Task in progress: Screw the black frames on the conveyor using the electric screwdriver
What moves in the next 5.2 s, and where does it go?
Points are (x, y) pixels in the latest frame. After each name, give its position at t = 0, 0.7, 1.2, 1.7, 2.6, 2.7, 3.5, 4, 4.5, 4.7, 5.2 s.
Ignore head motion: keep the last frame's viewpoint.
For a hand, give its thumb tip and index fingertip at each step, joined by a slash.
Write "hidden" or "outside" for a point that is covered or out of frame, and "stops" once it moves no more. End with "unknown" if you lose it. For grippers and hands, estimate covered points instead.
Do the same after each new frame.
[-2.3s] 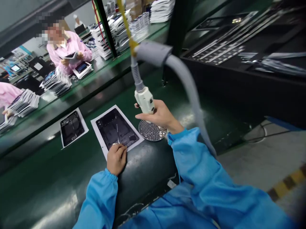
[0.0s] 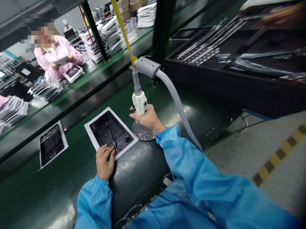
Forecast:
white electric screwdriver: (140, 104) (144, 106) (145, 108) (123, 127) (121, 128) (119, 129) (152, 93) (150, 94) (149, 95) (149, 95) (128, 113)
left hand: (113, 151)/(114, 148) (118, 147)/(119, 150) (123, 145)/(121, 147) (124, 146)/(122, 148) (123, 147)/(122, 148) (123, 147)/(121, 148) (122, 147)/(120, 148) (122, 147)/(120, 148) (122, 147)/(121, 148) (123, 147)/(120, 148) (129, 151)/(127, 147)
right hand: (129, 115)/(131, 112) (129, 118)/(132, 115) (124, 124)/(127, 118) (110, 141)/(112, 137) (109, 142)/(110, 134) (108, 145)/(108, 135) (135, 107)/(140, 103) (135, 109)/(137, 103) (134, 109)/(137, 104) (133, 109)/(137, 104) (113, 133)/(115, 124)

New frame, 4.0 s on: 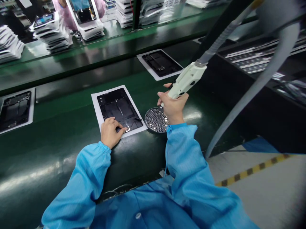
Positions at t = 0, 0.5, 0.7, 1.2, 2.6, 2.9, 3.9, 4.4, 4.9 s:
white electric screwdriver: (187, 81) (185, 82) (186, 81) (164, 91) (146, 102) (146, 102) (139, 108) (136, 115) (136, 114)
left hand: (125, 128)/(123, 129) (126, 128)/(123, 129) (126, 128)/(123, 129) (133, 134)/(131, 130) (131, 133)/(131, 134) (131, 132)/(131, 133) (132, 134)/(129, 131) (127, 136)/(129, 130) (126, 135)/(131, 127)
right hand: (158, 93)/(164, 87) (156, 93)/(163, 88) (156, 92)/(163, 88) (132, 109)/(136, 100) (120, 120)/(123, 110) (120, 120)/(123, 111) (115, 122)/(119, 117) (115, 127)/(118, 120) (114, 127)/(117, 121)

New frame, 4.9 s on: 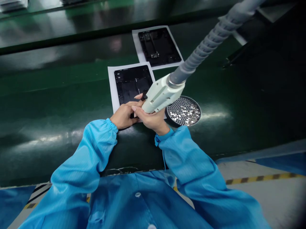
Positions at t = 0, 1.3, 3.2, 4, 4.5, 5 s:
white electric screwdriver: (162, 95) (192, 82) (187, 86) (174, 90) (179, 85) (240, 58)
black frame on white sheet: (134, 90) (137, 93) (60, 36) stops
black frame on white sheet: (159, 46) (159, 46) (159, 46) (159, 46) (155, 69) (150, 96)
left hand: (139, 119)/(146, 112) (119, 110)/(111, 115) unknown
right hand: (131, 107)/(136, 100) (210, 93)/(163, 104) (202, 87)/(163, 100) (188, 88)/(159, 106) (194, 87)/(165, 106) unknown

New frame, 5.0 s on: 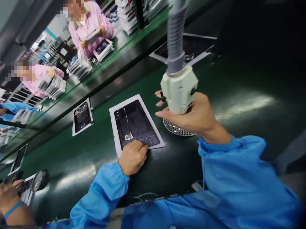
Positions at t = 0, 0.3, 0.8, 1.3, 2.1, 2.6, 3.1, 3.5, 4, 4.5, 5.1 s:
white electric screwdriver: (165, 96) (184, 77) (199, 89) (184, 92) (179, 94) (175, 94) (181, 92) (184, 91) (193, 87) (192, 91) (161, 115)
left hand: (146, 150)/(148, 148) (149, 149)/(151, 149) (140, 149)/(144, 147) (151, 148)/(151, 146) (147, 146)/(147, 144) (135, 138)/(134, 135) (146, 148)/(148, 145) (145, 148)/(147, 145) (146, 152)/(148, 147) (148, 153)/(149, 148) (148, 143)/(151, 141)

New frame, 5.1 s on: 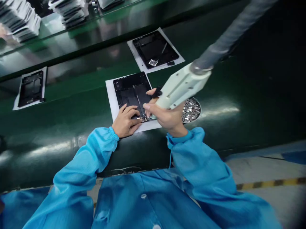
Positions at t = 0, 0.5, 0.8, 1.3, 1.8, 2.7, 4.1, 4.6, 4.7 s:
white electric screwdriver: (182, 89) (167, 99) (164, 90) (226, 58) (209, 56) (200, 60) (160, 91) (191, 75) (191, 75)
left hand: (141, 123)/(142, 122) (141, 124)/(143, 122) (141, 123)/(143, 121) (140, 122)/(141, 119) (139, 122)/(139, 117) (139, 122)/(140, 117) (142, 121)/(141, 114) (139, 129)/(138, 121) (132, 124)/(130, 119)
right hand: (142, 104)/(149, 96) (137, 110)/(142, 104) (136, 108)/(141, 106) (172, 81)/(182, 76) (166, 76)/(176, 67) (162, 81)/(170, 72) (134, 107)/(138, 104) (152, 92)/(157, 89) (152, 92)/(158, 89)

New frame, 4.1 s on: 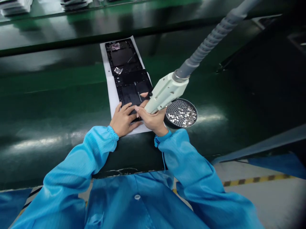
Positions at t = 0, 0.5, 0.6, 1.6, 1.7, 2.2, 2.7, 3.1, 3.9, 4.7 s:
white electric screwdriver: (165, 94) (198, 80) (198, 81) (172, 85) (171, 84) (171, 82) (166, 77) (163, 78) (200, 67) (213, 76)
black frame on white sheet: (135, 95) (137, 103) (138, 103) (83, 68) (65, 54) (63, 50) stops
black frame on white sheet: (123, 57) (123, 57) (123, 57) (123, 57) (123, 57) (123, 57) (110, 49) (105, 49) (143, 95) (129, 99)
left hand: (141, 122)/(139, 115) (138, 129)/(136, 121) (131, 124)/(129, 119) (50, 75)/(44, 76) (37, 65)/(27, 60) (82, 87)/(83, 87) (85, 76)/(89, 75) (84, 74)/(88, 71) (120, 123)/(125, 118) (122, 126)/(120, 126)
right hand: (136, 107)/(140, 104) (156, 94)/(162, 91) (157, 93)/(163, 91) (156, 93)/(161, 91) (156, 93)/(161, 92) (161, 92)/(159, 89) (160, 89)/(158, 78) (160, 88)/(156, 74) (188, 83)/(183, 76) (178, 91)/(190, 88)

